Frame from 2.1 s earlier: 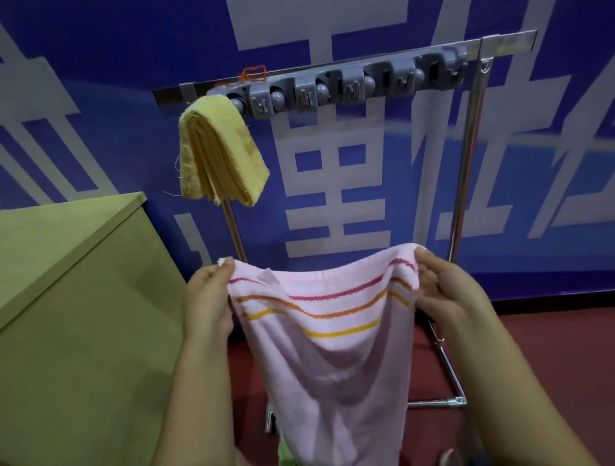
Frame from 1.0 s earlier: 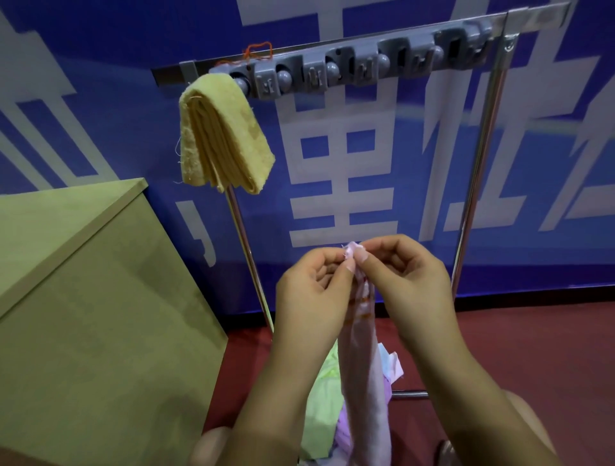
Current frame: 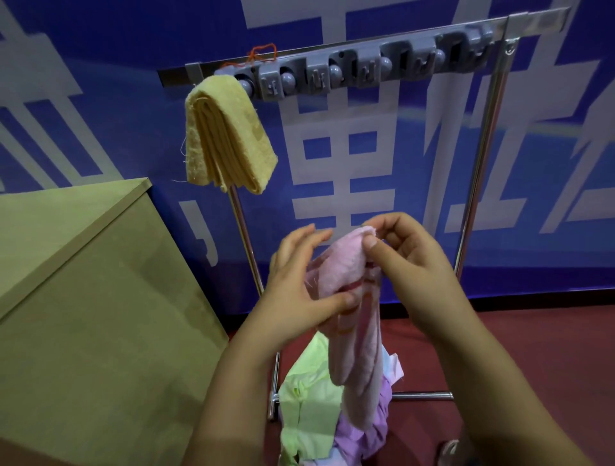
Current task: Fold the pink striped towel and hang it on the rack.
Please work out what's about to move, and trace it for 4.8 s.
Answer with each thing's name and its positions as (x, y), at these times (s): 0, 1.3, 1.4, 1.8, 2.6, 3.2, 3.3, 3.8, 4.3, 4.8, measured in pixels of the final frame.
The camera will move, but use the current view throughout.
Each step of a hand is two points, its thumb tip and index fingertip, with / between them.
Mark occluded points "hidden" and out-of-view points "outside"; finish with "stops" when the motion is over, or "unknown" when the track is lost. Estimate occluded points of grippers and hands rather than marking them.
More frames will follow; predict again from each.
pink striped towel: (353, 322) (351, 308) (351, 313) (339, 350) (366, 334) (347, 338) (344, 333) (354, 333) (365, 347) (347, 345)
left hand: (360, 296)/(342, 236) (255, 206)/(263, 203) (257, 199)/(273, 186) (290, 239)/(294, 247) (346, 250)/(347, 241) (346, 254)/(354, 234) (340, 259)/(352, 229) (302, 241)/(304, 221) (330, 276)/(352, 268) (324, 276)/(342, 262)
right hand: (363, 237)/(360, 234) (446, 197)/(430, 185) (447, 192)/(439, 197) (387, 233)/(384, 229) (351, 247)/(347, 233) (350, 250)/(348, 229) (343, 256)/(345, 223) (363, 252)/(355, 239) (368, 254)/(361, 242) (366, 254)/(356, 240)

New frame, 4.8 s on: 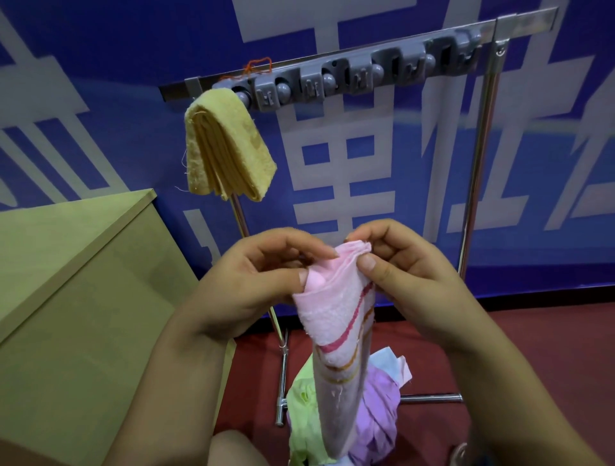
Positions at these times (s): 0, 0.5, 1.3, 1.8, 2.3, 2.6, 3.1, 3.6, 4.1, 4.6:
pink striped towel: (339, 346) (350, 359) (342, 344) (333, 339) (354, 336) (346, 333) (310, 315) (311, 285) (317, 294) (307, 295)
left hand: (316, 279)/(332, 265) (332, 327)/(330, 298) (327, 285)/(303, 275) (314, 250)/(293, 209) (349, 254)/(347, 183) (350, 224)/(346, 208) (318, 182)/(321, 171) (298, 137)/(301, 131) (303, 137)/(311, 131) (259, 115)/(267, 113)
right hand: (358, 257)/(346, 244) (361, 263)/(349, 252) (363, 254)/(355, 246) (360, 238)/(354, 230) (349, 231)/(342, 217) (347, 214)/(354, 206) (337, 295)/(337, 285) (344, 294)/(334, 288) (312, 288)/(315, 289) (326, 296)/(331, 293)

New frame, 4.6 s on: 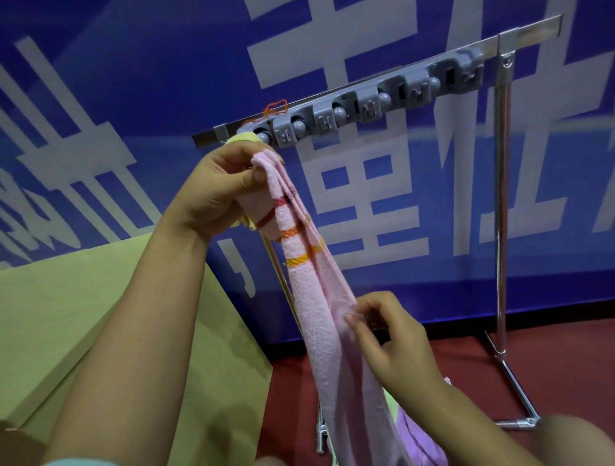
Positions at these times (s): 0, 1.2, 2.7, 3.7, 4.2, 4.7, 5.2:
pink striped towel: (329, 317) (328, 278) (364, 332) (344, 342) (344, 304) (349, 309) (349, 301)
left hand: (272, 164)/(280, 159) (263, 121)/(262, 115) (299, 258)/(309, 269) (293, 265)/(295, 258) (321, 229)/(297, 194) (321, 232)/(299, 188) (322, 229)/(301, 186)
right hand: (349, 317)/(353, 314) (364, 306)/(365, 306) (374, 269)/(370, 254) (351, 264)/(344, 248) (372, 218)/(377, 166) (351, 233)/(349, 191) (361, 227)/(363, 146)

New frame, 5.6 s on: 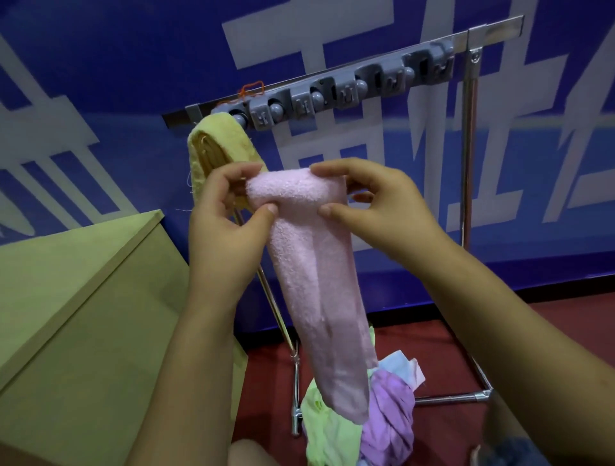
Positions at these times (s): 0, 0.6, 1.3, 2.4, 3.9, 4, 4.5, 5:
pink striped towel: (317, 283) (304, 271) (255, 220) (209, 92) (249, 108) (251, 101) (250, 136) (253, 147)
left hand: (274, 205)/(265, 165) (281, 195)/(252, 156) (260, 140)/(243, 125) (232, 134)/(199, 105) (239, 129)/(265, 103) (236, 123)/(266, 102) (244, 122)/(270, 109) (273, 90)/(274, 108)
right hand: (320, 207)/(308, 165) (320, 181)/(320, 172) (281, 146)/(264, 145) (202, 25)/(195, 23) (325, 108)/(324, 103) (318, 116)/(317, 111) (300, 185)/(298, 176) (287, 199)/(287, 187)

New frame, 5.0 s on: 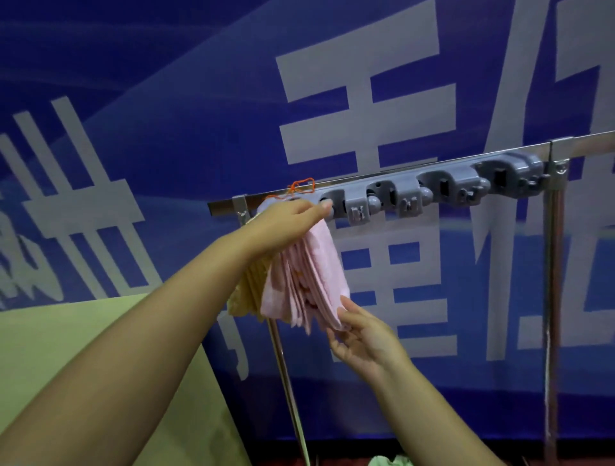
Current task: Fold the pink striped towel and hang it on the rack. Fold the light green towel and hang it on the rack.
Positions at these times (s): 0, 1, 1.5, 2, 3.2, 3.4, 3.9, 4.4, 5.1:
light green towel: (389, 461) (389, 461) outside outside outside outside outside outside (385, 458)
left hand: (329, 197)/(326, 211) outside outside outside (393, 429)/(390, 414) (431, 420)/(421, 401) (399, 397)/(407, 411) (413, 421)/(423, 427) (324, 332)/(340, 337)
right hand: (332, 315)/(333, 299) outside outside outside outside/(475, 429) outside/(465, 439) (452, 377)/(494, 433) (449, 374)/(452, 391) (490, 403)/(492, 398)

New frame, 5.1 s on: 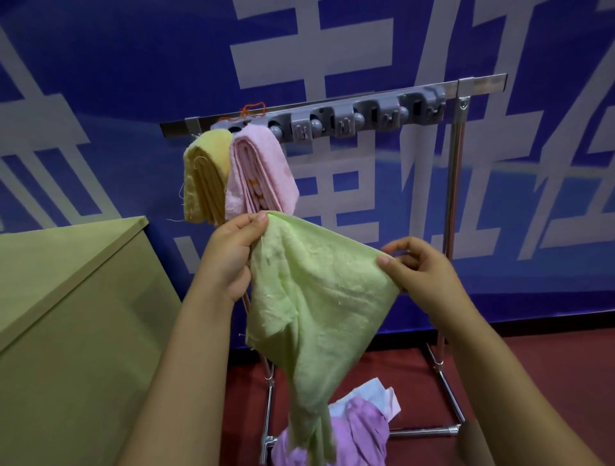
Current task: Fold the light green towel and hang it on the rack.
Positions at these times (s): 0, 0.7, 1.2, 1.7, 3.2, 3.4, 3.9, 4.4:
light green towel: (312, 307) (311, 326) (318, 341) (324, 325) (308, 344) (310, 333) (332, 362) (332, 366)
left hand: (267, 215)/(279, 217) (282, 199)/(295, 197) (271, 226)/(265, 248) (275, 272)/(278, 242) (253, 249)/(248, 245) (241, 260)/(238, 253) (285, 274)/(284, 282) (319, 288)/(317, 282)
right hand: (378, 256)/(380, 254) (298, 298)/(307, 281) (342, 255)/(350, 261) (354, 240)/(360, 243) (369, 252)/(360, 235) (386, 245)/(372, 235) (357, 265)/(358, 258) (334, 275)/(333, 266)

